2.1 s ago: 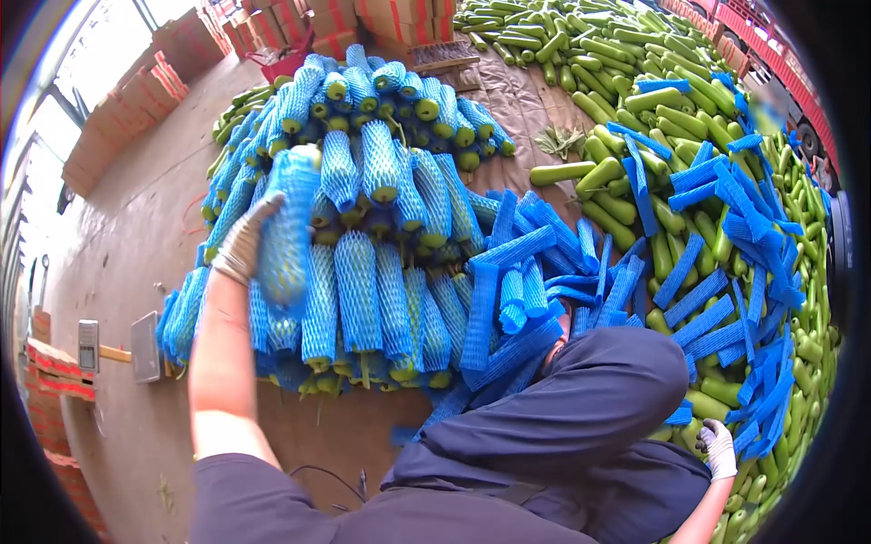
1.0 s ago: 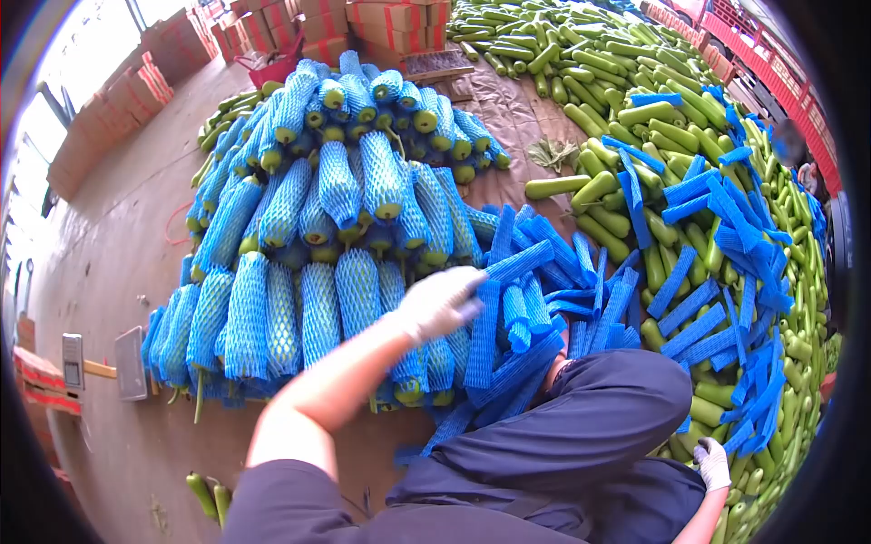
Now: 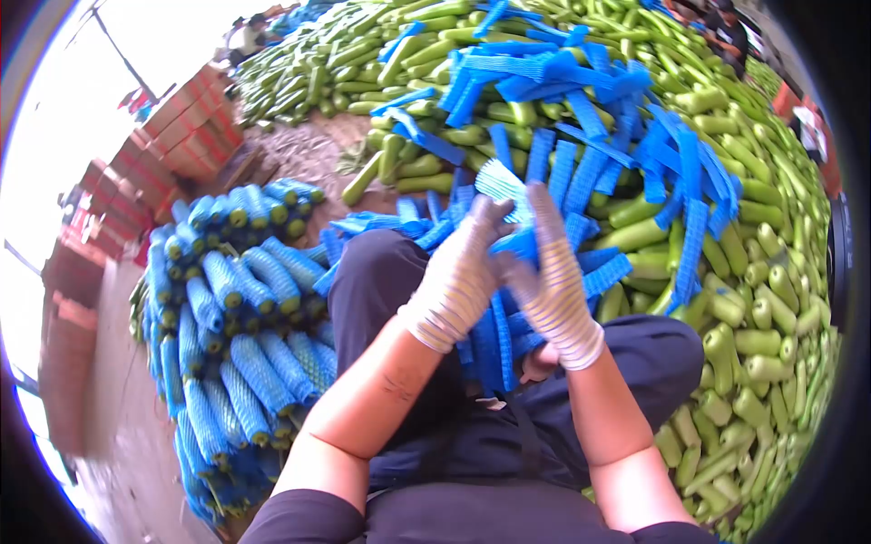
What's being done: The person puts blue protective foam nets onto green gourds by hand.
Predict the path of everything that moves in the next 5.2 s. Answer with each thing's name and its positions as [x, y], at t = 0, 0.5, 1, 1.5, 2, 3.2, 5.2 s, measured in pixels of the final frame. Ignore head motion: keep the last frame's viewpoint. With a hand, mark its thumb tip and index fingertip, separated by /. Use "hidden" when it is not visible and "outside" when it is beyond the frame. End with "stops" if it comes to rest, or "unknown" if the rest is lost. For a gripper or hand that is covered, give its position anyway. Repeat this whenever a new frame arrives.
blue foam net sleeve: [504, 194] [497, 276] [470, 264] [465, 291] [496, 264] [488, 268] [480, 247]
green gourd: hidden hidden hidden hidden hidden [530, 218] [478, 252]
left hand: [508, 223]/[516, 212] [541, 286]/[538, 282] [521, 278]/[522, 266] [520, 314]/[525, 282] [473, 272]/[482, 274] [523, 257]/[521, 239] [458, 226]/[470, 230]
right hand: [503, 258]/[529, 195] [570, 280]/[534, 251] [517, 275]/[521, 257] [507, 292]/[511, 282] [486, 306]/[486, 303] [533, 226]/[532, 215] [498, 229]/[499, 233]

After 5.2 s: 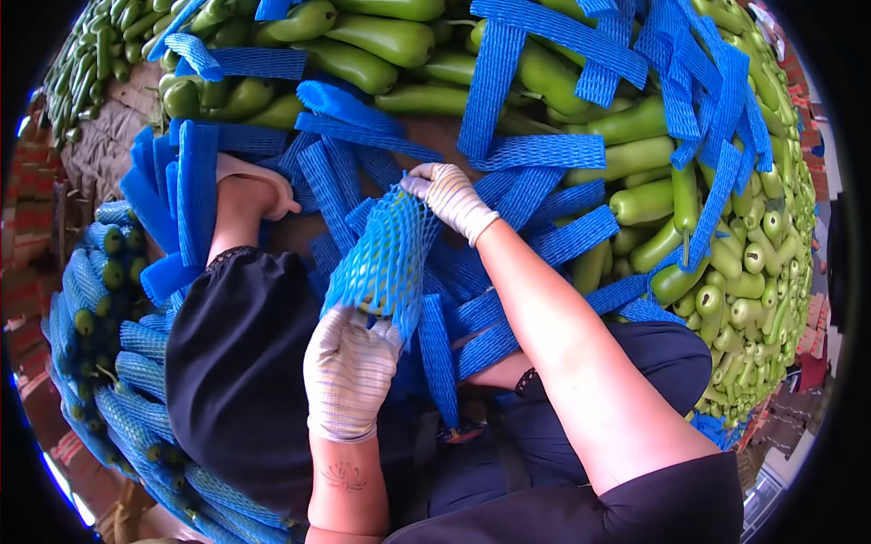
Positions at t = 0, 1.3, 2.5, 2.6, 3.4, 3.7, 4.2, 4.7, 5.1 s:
blue foam net sleeve: [384, 258] outside [218, 528] [226, 527] [226, 527] [226, 527] [226, 527] [226, 527] hidden
green gourd: [384, 264] outside [223, 531] [231, 530] [231, 530] [231, 530] [231, 530] [231, 530] hidden
blue foam net sleeve: [437, 356] [437, 356] [437, 356] [437, 356] [438, 347] [492, 360] [504, 346] [470, 391] [506, 361]
left hand: [335, 299]/[358, 266] outside [229, 533]/[223, 519] [234, 536]/[227, 523] [412, 441]/[373, 391] [473, 423]/[458, 389] [482, 415]/[468, 378] [449, 411]/[440, 403] [510, 430]/[529, 411]
right hand: [401, 184]/[404, 183] outside outside/[440, 489] outside/[445, 486] [438, 331]/[434, 304] [501, 313]/[499, 276] [508, 305]/[509, 272] [500, 359]/[486, 333] [508, 352]/[511, 326]

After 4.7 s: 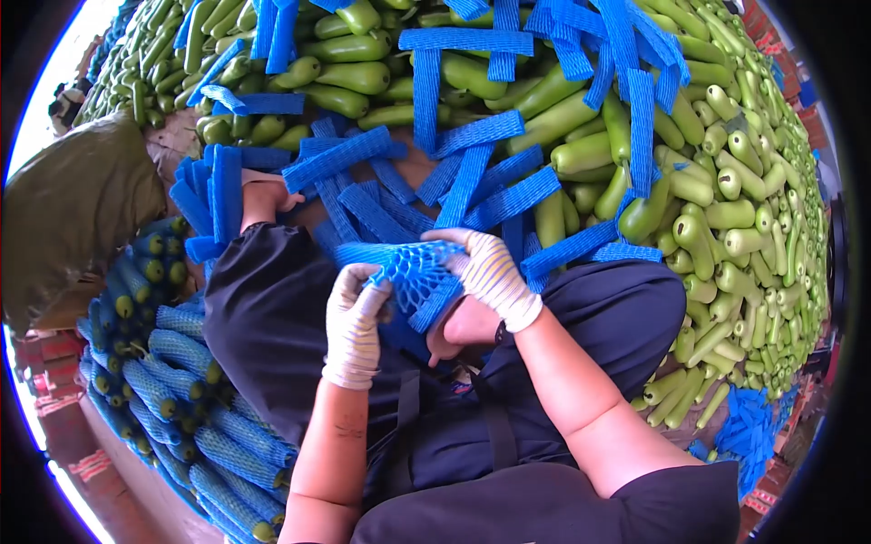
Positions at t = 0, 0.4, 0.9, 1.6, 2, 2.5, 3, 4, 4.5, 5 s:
blue foam net sleeve: [404, 268] [419, 232] [450, 241] [390, 240] [393, 269] [425, 275] [371, 323] [441, 257] [370, 343] [152, 465]
green gourd: [472, 75] [472, 75] [472, 75] [472, 75] [472, 75] [462, 88] [409, 253] [441, 255] [331, 386] [152, 474]
left hand: [385, 278]/[381, 276] [438, 295]/[444, 266] [403, 245]/[412, 233] [426, 211]/[428, 184] [415, 192]/[410, 190] [423, 219]/[416, 208] [419, 273]/[409, 250] [439, 295]/[447, 296] [352, 482]/[319, 369] [162, 483]/[162, 476]
right hand: [436, 256]/[426, 241] [440, 246]/[440, 228] [427, 249]/[417, 243] [387, 316]/[370, 296] [467, 109]/[473, 79] [461, 92]/[474, 100] [424, 245]/[401, 259] [456, 241]/[437, 256] [448, 304]/[384, 350] [469, 259]/[457, 242]

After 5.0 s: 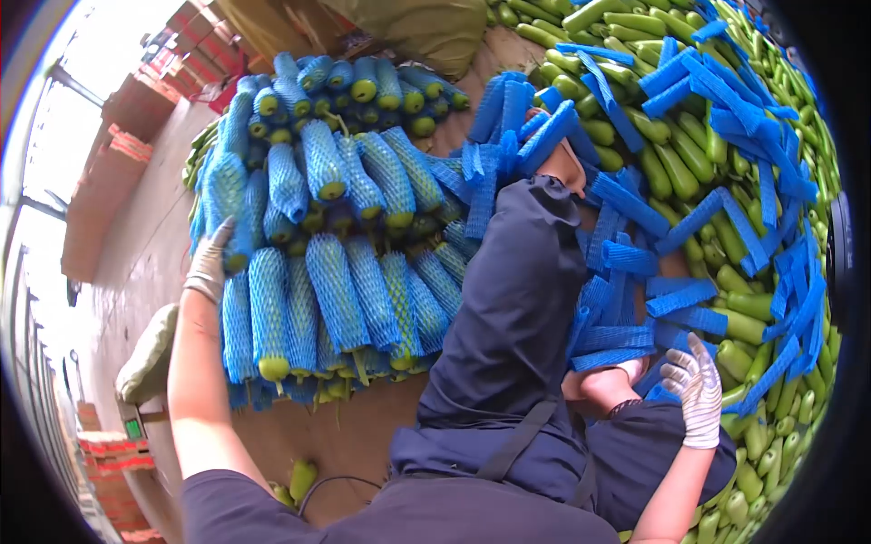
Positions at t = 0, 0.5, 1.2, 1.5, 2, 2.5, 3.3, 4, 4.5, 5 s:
blue foam net sleeve: [612, 358] [614, 353] [675, 324] [682, 339] [687, 341] [679, 343] [714, 328] [694, 316] [675, 302] [655, 321]
left hand: [233, 227]/[230, 222] [268, 176]/[248, 154] [670, 318]/[667, 315] [673, 333]/[669, 331] [656, 339]/[658, 331] [671, 341]/[677, 336] [683, 295]/[686, 311] [669, 312]/[679, 299] [699, 309]/[706, 297] [682, 326]/[690, 319]
right hand: [705, 350]/[691, 336] [612, 330]/[624, 313] [661, 328]/[667, 310] [664, 345]/[672, 326] [671, 340]/[680, 313] [654, 340]/[655, 330] [695, 336]/[691, 326] [692, 346]/[694, 332] [724, 330]/[712, 333] [732, 354]/[720, 365]

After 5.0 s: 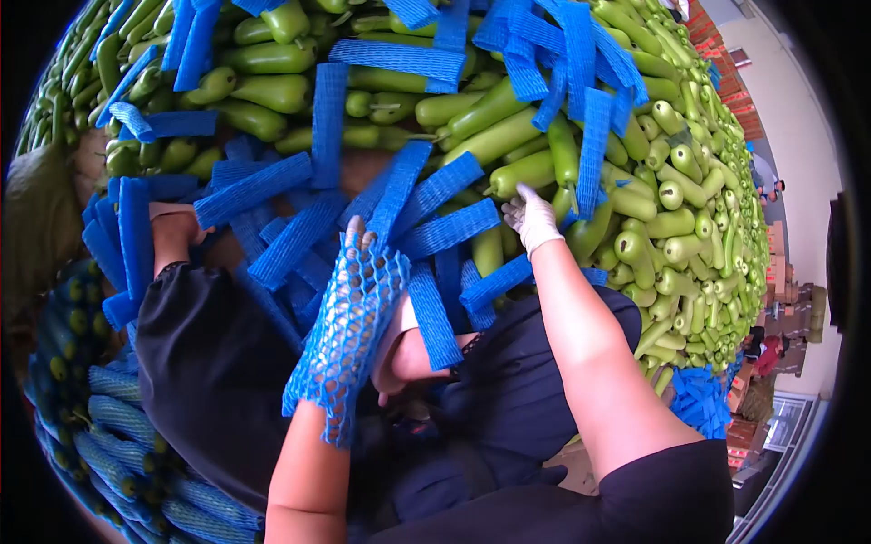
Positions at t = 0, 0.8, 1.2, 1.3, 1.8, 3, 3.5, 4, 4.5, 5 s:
blue foam net sleeve: [347, 333] [350, 353] [283, 390] [281, 395] [326, 401] [382, 419] outside outside stops
long green gourd: [524, 174] [558, 210] [414, 340] [381, 316] [366, 310] [374, 419] outside outside stops
blue foam net sleeve: [433, 317] [433, 317] [433, 317] [433, 317] [433, 317] [433, 317] [433, 317] [389, 348] [332, 341] [357, 334]
left hand: [391, 287]/[397, 259] [408, 305]/[391, 262] [334, 336]/[329, 296] [319, 336]/[313, 306] [353, 329]/[354, 314] [335, 445]/[367, 374] outside [193, 536]/[161, 535] [311, 400]/[301, 380] [332, 385]/[332, 381]
right hand: [515, 175]/[513, 189] [573, 233]/[554, 238] [513, 356]/[468, 330] [454, 311]/[427, 278] [339, 338]/[342, 325] [442, 446]/[402, 357] [381, 442]/[340, 375] [344, 368]/[330, 336] [331, 377]/[307, 364] [396, 347]/[384, 325]

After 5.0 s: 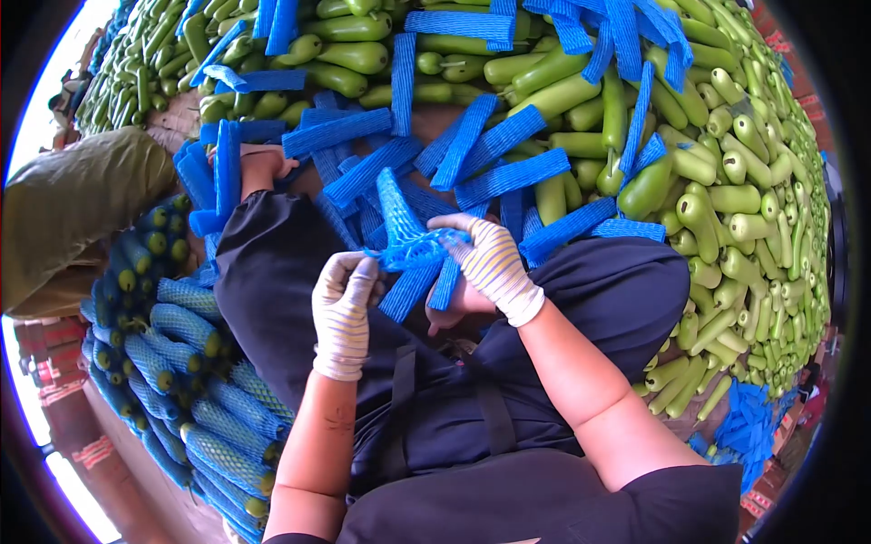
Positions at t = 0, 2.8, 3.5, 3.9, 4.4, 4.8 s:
blue foam net sleeve: [406, 228] [332, 288] [385, 296] [421, 219] [445, 241] [283, 359]
long green gourd: hidden [429, 171] [401, 196] [409, 194] [423, 217] [230, 400]
left hand: [372, 261]/[374, 260] [362, 175]/[376, 164] [375, 205]/[393, 190] [367, 184]/[387, 182] [349, 219]/[363, 215] [194, 411]/[243, 370]
right hand: [438, 242]/[431, 224] [502, 201]/[485, 153] [401, 179]/[403, 181] [430, 157]/[440, 157] [439, 211]/[419, 220] [392, 265]/[380, 236]

